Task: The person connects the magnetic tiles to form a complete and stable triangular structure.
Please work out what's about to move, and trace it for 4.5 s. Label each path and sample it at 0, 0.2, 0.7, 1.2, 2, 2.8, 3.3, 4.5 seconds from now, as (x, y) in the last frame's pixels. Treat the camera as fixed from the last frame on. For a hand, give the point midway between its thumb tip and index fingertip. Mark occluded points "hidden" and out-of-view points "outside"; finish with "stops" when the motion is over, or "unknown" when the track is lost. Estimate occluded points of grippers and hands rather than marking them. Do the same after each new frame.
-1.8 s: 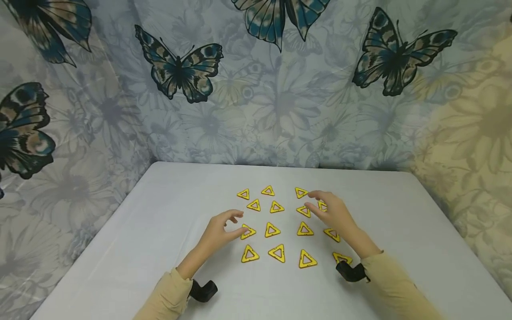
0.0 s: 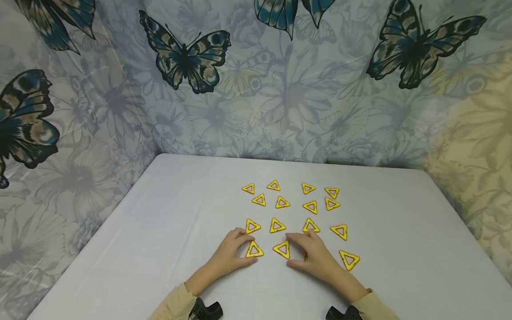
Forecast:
yellow and red triangular magnetic tile: (254, 251) (254, 252) (254, 254) (254, 257) (255, 261) (258, 263) (263, 268) (268, 273)
yellow and red triangular magnetic tile: (282, 250) (283, 250) (282, 252) (284, 253) (287, 258) (285, 266) (282, 271) (281, 275)
left hand: (263, 250) (263, 252) (264, 254) (263, 257) (265, 261) (268, 261) (273, 267) (278, 274)
right hand: (292, 251) (292, 253) (291, 254) (291, 254) (291, 262) (288, 271) (286, 277) (283, 281)

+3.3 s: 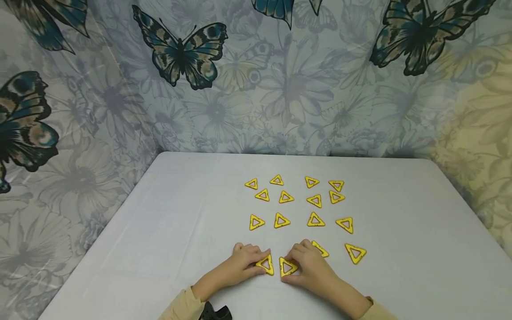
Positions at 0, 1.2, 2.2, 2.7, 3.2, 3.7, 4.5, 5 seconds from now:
yellow and red triangular magnetic tile: (319, 250) (319, 250) (319, 250) (319, 250) (319, 250) (316, 250) (310, 253) (303, 254)
left hand: (277, 263) (281, 270) stops
right hand: (290, 272) (287, 277) (287, 279) (303, 253) (317, 248) (320, 251) (314, 256) (308, 256)

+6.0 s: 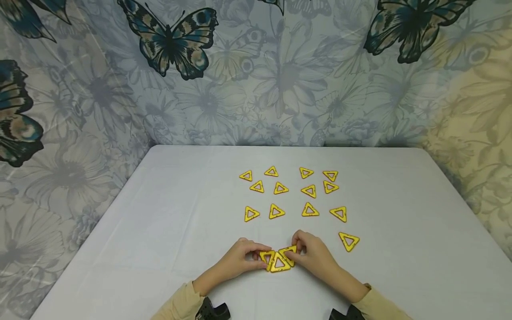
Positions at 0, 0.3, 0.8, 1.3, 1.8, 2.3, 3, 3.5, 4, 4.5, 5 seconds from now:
yellow and red triangular magnetic tile: (267, 258) (267, 257) (268, 252) (271, 255) (271, 255) (271, 257) (271, 258) (275, 266) stops
yellow and red triangular magnetic tile: (289, 254) (287, 254) (283, 251) (279, 253) (278, 254) (276, 255) stops
right hand: (297, 252) (294, 251) (292, 254) (288, 257) (286, 261) (286, 261) (286, 259) (284, 258) (285, 259) (287, 255) (312, 246)

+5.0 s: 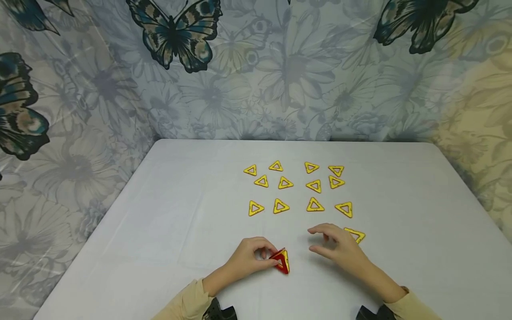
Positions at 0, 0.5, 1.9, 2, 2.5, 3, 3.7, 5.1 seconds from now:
yellow and red triangular magnetic tile: (356, 236) (356, 236) (355, 237) (355, 237) (350, 240) (334, 249) (317, 253) (296, 258)
right hand: (317, 242) (354, 230) (356, 240) (356, 240) (351, 243) (335, 253) (318, 258) (298, 261)

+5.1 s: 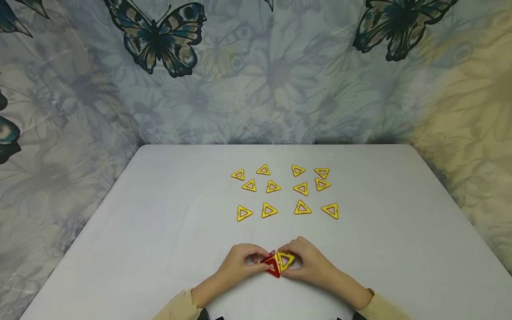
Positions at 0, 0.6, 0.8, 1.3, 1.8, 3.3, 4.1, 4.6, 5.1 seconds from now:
yellow and red triangular magnetic tile: (271, 266) (271, 263) (272, 263) (273, 262) (272, 261) (247, 251) (221, 241) (217, 243) (217, 243)
yellow and red triangular magnetic tile: (274, 266) (275, 265) (275, 265) (275, 264) (274, 263) (249, 253) (223, 243) (219, 245) (219, 245)
yellow and red triangular magnetic tile: (271, 258) (271, 258) (272, 258) (273, 257) (272, 256) (248, 246) (222, 236) stops
yellow and red triangular magnetic tile: (285, 260) (282, 260) (280, 260) (279, 261) (278, 260) (253, 251) (227, 241) stops
left hand: (279, 263) (279, 263) (279, 262) (278, 263) (278, 262) (251, 254) (223, 243) (228, 231) (243, 222)

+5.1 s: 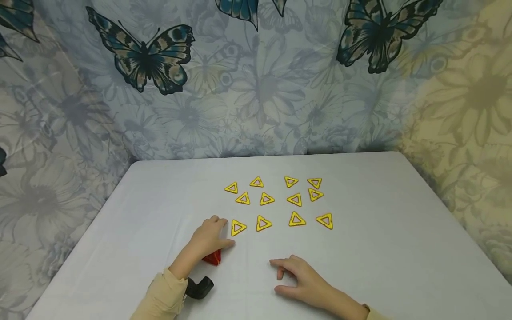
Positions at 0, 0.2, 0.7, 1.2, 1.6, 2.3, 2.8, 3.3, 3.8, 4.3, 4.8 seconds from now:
yellow triangular magnetic tile: (238, 228) (238, 229) (237, 245) (260, 264) (256, 268) (252, 274) (252, 272) (252, 271) (254, 270) (254, 272) (253, 267)
yellow triangular magnetic tile: (263, 224) (263, 224) (263, 224) (263, 224) (263, 224) (263, 224) (263, 224) (263, 224) (261, 224) (264, 232) (268, 243)
left hand: (237, 234) (244, 232) (245, 245) (269, 262) (268, 265) (264, 267) (265, 268) (264, 269) (265, 270) (265, 271) (263, 267)
right hand: (279, 278) (279, 278) (279, 279) (279, 279) (279, 279) (279, 276) (277, 253) (273, 234) (266, 225) (268, 234) (271, 247)

